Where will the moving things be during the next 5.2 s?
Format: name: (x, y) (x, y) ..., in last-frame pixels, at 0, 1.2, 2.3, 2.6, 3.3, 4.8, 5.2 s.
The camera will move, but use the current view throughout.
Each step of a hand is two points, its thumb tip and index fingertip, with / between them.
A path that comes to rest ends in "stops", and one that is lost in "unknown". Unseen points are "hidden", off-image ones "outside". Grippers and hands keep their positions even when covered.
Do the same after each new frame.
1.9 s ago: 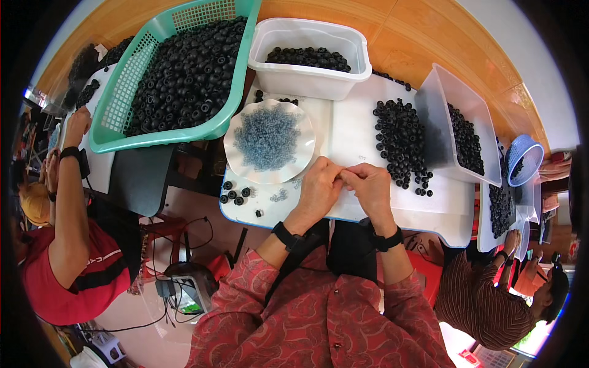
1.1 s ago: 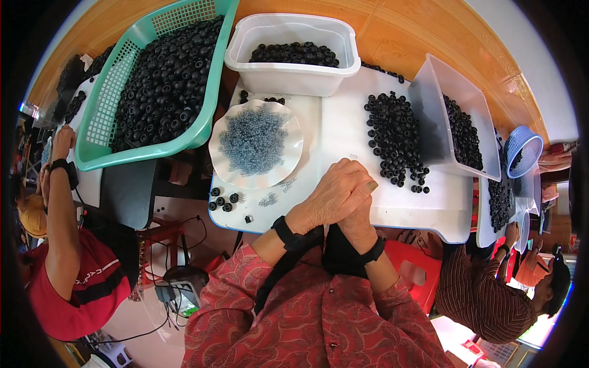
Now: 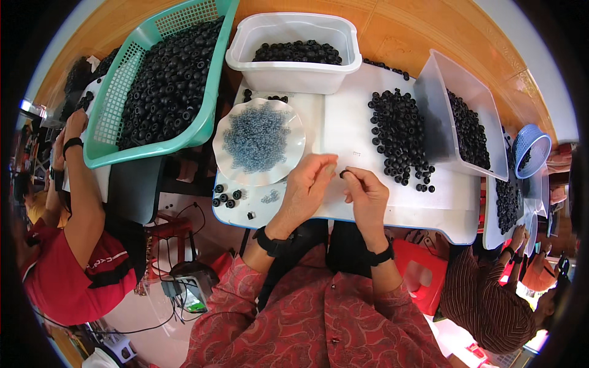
round black plastic cap: (343, 174) (347, 204) (321, 212) (319, 217) (242, 207) (248, 200) (246, 201)
left hand: (331, 170)/(335, 157) (336, 208)/(342, 196) (322, 222)/(323, 197) (321, 226)/(322, 203) (248, 210)/(238, 200) (252, 207)/(248, 198) (314, 207)/(307, 212)
right hand: (346, 177)/(346, 172) (357, 209)/(352, 193) (357, 210)/(342, 232) (352, 209)/(336, 231) (334, 217)/(333, 223) (349, 211)/(348, 207) (384, 199)/(386, 191)

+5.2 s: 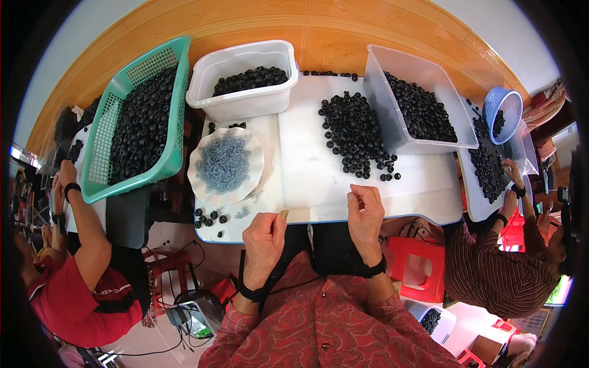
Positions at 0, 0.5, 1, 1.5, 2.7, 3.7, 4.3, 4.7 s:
small black plastic insert: hidden hidden hidden hidden (330, 196) (328, 194) (314, 179) (315, 176)
left hand: (284, 215)/(278, 221) (318, 202)/(316, 196) (321, 201)/(318, 197) (317, 194)/(316, 188) (315, 164)/(314, 158) (309, 164)/(307, 162) (298, 187)/(304, 188) (297, 190)/(305, 193)
right hand: (350, 196)/(351, 188) (347, 173)/(348, 155) (364, 179)/(363, 165) (359, 179)/(358, 170) (334, 201)/(336, 195) (332, 199)/(333, 193) (318, 184)/(320, 178) (354, 166)/(344, 151)

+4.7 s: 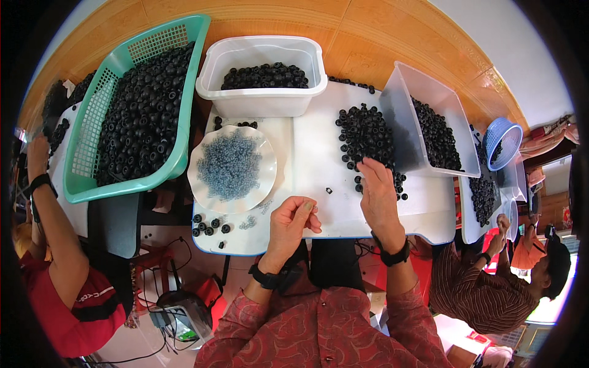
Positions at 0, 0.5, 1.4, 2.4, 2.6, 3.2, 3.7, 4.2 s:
right hand: (366, 183)/(359, 167) (370, 178)/(368, 169) (372, 173)/(362, 162) (361, 159)/(361, 150) (363, 167)/(363, 159) (365, 188)/(364, 175) (363, 203)/(357, 188) (366, 206)/(364, 196)

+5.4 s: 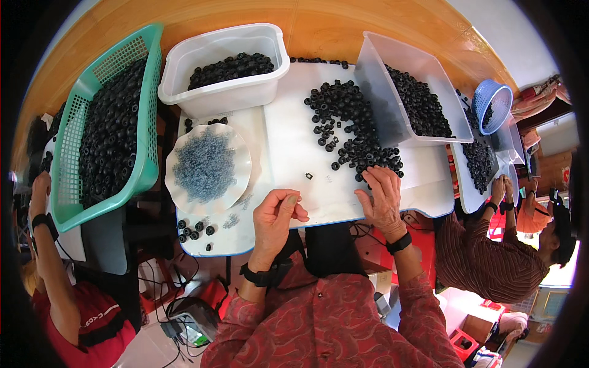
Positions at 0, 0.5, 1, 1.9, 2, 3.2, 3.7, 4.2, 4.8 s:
round black plastic cap: hidden hidden hidden hidden hidden hidden (339, 175) (324, 205) (323, 216)
right hand: (358, 192)/(366, 174) (349, 193)/(353, 178) (318, 182)/(316, 171) (351, 179)/(346, 164) (347, 179)/(341, 165) (356, 182)/(355, 171) (343, 181)/(344, 172) (325, 213)/(326, 196) (326, 224)/(324, 211)

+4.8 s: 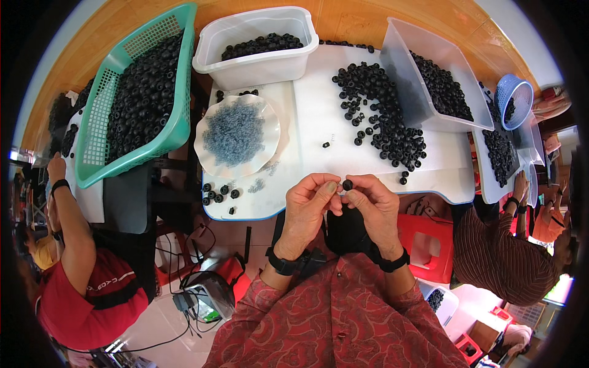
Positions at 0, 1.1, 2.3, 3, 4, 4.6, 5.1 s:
round black plastic cap: (347, 185) (347, 201) (348, 214) (351, 216) (344, 207) (322, 191) (320, 185)
left hand: (331, 184)/(337, 178) (335, 198)/(340, 191) (338, 209)/(344, 209) (341, 213)/(346, 210) (340, 204)/(345, 195) (317, 188)/(323, 180) (312, 184)/(321, 176)
right hand: (350, 193)/(348, 180) (350, 209)/(352, 193) (350, 221)/(349, 213) (352, 223)/(351, 215) (351, 215)/(349, 205) (342, 170)/(341, 162) (333, 153)/(334, 146)

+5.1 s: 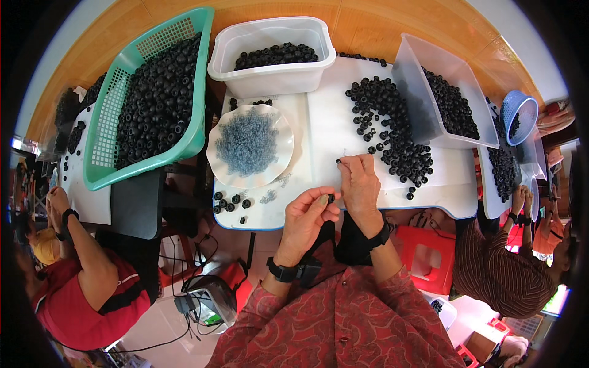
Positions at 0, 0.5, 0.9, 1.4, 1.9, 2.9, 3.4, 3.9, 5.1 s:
round black plastic cap: (330, 198) (333, 200) (340, 198) (339, 198) (339, 200) (339, 202) (339, 203) stops
small black plastic insert: (338, 161) (346, 186) (347, 190) (349, 194) (348, 199) (346, 200) (344, 204) (345, 205) hidden
left hand: (323, 197)/(331, 189) (327, 197)/(335, 187) (334, 198)/(342, 187) (327, 196)/(339, 187) (329, 201)/(339, 189) (332, 203)/(338, 191) (333, 205)/(338, 193) (335, 207)/(340, 197) (334, 210)/(339, 195)
right hand: (343, 167)/(345, 160) (349, 190)/(350, 183) (350, 195)/(350, 182) (352, 197)/(350, 190) (352, 202)/(350, 196) (349, 204)/(348, 197) stops

